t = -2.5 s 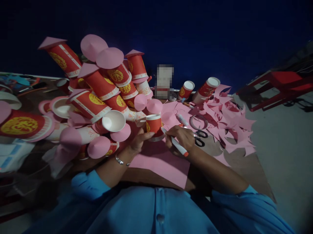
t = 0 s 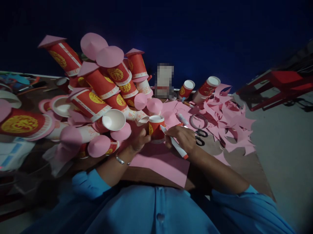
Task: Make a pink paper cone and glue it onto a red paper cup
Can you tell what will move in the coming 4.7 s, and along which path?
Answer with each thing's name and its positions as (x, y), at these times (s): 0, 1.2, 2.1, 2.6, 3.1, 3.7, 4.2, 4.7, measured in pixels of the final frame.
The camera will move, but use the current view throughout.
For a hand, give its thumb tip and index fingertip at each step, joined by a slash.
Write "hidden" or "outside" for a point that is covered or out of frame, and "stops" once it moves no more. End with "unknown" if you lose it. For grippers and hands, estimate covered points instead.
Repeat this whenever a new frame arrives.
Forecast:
white marker with red end: (175, 143) (176, 146) (177, 119) (175, 119) (190, 122) (169, 143) (167, 143) (172, 139)
left hand: (157, 137)/(160, 124) (156, 134)/(158, 123) (146, 125)/(152, 117) (154, 130)/(157, 121) (157, 132)/(156, 120) (159, 136)/(154, 127) (158, 137)/(153, 121) (161, 134)/(159, 122)
right hand: (167, 134)/(165, 136) (168, 138)/(166, 140) (160, 137)/(167, 110) (162, 139)/(165, 109) (177, 124)/(177, 109) (160, 141)/(161, 139) (162, 138)/(160, 139) (167, 136)/(164, 135)

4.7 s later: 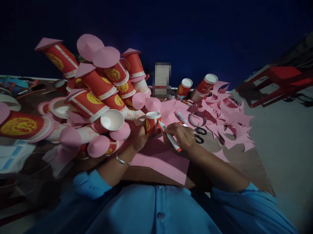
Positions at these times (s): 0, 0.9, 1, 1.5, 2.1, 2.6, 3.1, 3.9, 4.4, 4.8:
white marker with red end: (170, 137) (173, 138) (173, 138) (168, 146) (165, 143) (164, 145) (166, 143) (170, 139) (168, 146) (165, 145)
left hand: (160, 133)/(158, 121) (153, 132)/(154, 121) (152, 131)/(152, 119) unknown
right hand: (165, 134)/(162, 133) (166, 132)/(165, 134) (166, 134)/(165, 135) (161, 140)/(162, 143) (159, 138)/(160, 139) (159, 140)/(160, 144) (161, 138)/(160, 140) (165, 134)/(163, 136) (161, 139)/(161, 142) (159, 140)/(160, 142)

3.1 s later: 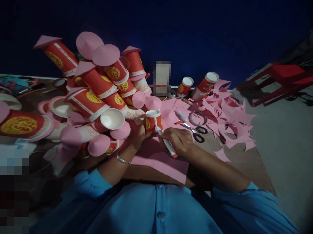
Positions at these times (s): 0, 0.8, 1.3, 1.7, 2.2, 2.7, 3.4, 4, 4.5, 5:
right hand: (161, 137)/(160, 139) (165, 133)/(164, 135) (161, 138)/(162, 141) (159, 139)/(161, 141) (160, 137)/(161, 140) (166, 134)/(163, 135) (166, 133)/(165, 134) (164, 135)/(163, 136) (164, 135)/(162, 137) (165, 137)/(162, 139)

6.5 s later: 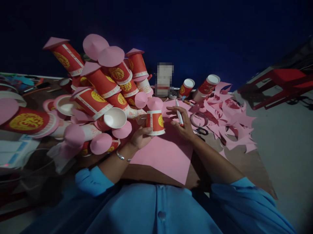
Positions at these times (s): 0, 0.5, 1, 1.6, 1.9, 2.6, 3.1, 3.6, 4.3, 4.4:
red paper cup with gold emblem: (156, 123) (157, 124) (161, 118) (160, 121) (163, 129) (166, 129) (169, 129) (166, 129) (163, 126) (163, 126)
white marker with red end: (179, 113) (173, 118) (178, 113) (182, 121) (182, 130) (185, 125) (187, 127) (196, 135) (188, 160) (187, 160)
left hand: (153, 129)/(155, 115) (153, 128)/(156, 119) (155, 124)/(159, 113) (155, 134)/(159, 121) (154, 138)/(166, 123) (161, 141)/(168, 123) (166, 145)/(171, 129) (166, 145)/(169, 125) (165, 140)/(166, 125) (166, 141)/(166, 125)
right hand: (171, 123)/(172, 108) (161, 141)/(165, 111) (161, 134)/(169, 108) (165, 137)/(174, 111) (165, 150)/(174, 116) (167, 148)/(178, 114) (168, 147)/(182, 119) (181, 141)/(187, 126) (180, 156)/(177, 154) (179, 155)/(176, 154)

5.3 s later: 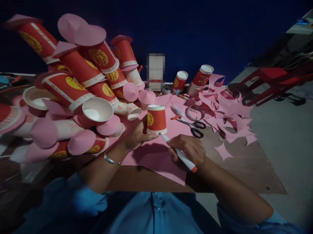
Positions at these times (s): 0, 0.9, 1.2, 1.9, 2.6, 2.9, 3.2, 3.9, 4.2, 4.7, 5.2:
left hand: (160, 135)/(161, 116) (160, 139)/(158, 115) (161, 140)/(158, 118) (161, 140)/(158, 121) (160, 135)/(157, 116) (156, 133)/(157, 113) (155, 135)/(158, 112) (159, 135)/(160, 116) (159, 136)/(160, 117) stops

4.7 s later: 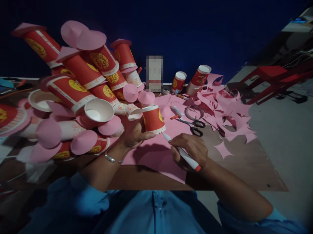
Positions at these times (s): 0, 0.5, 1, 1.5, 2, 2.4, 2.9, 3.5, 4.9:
left hand: (158, 135)/(159, 118) (157, 136)/(160, 119) (155, 133)/(156, 117) (154, 127)/(156, 114) (155, 128)/(157, 115) (155, 127)/(157, 111) stops

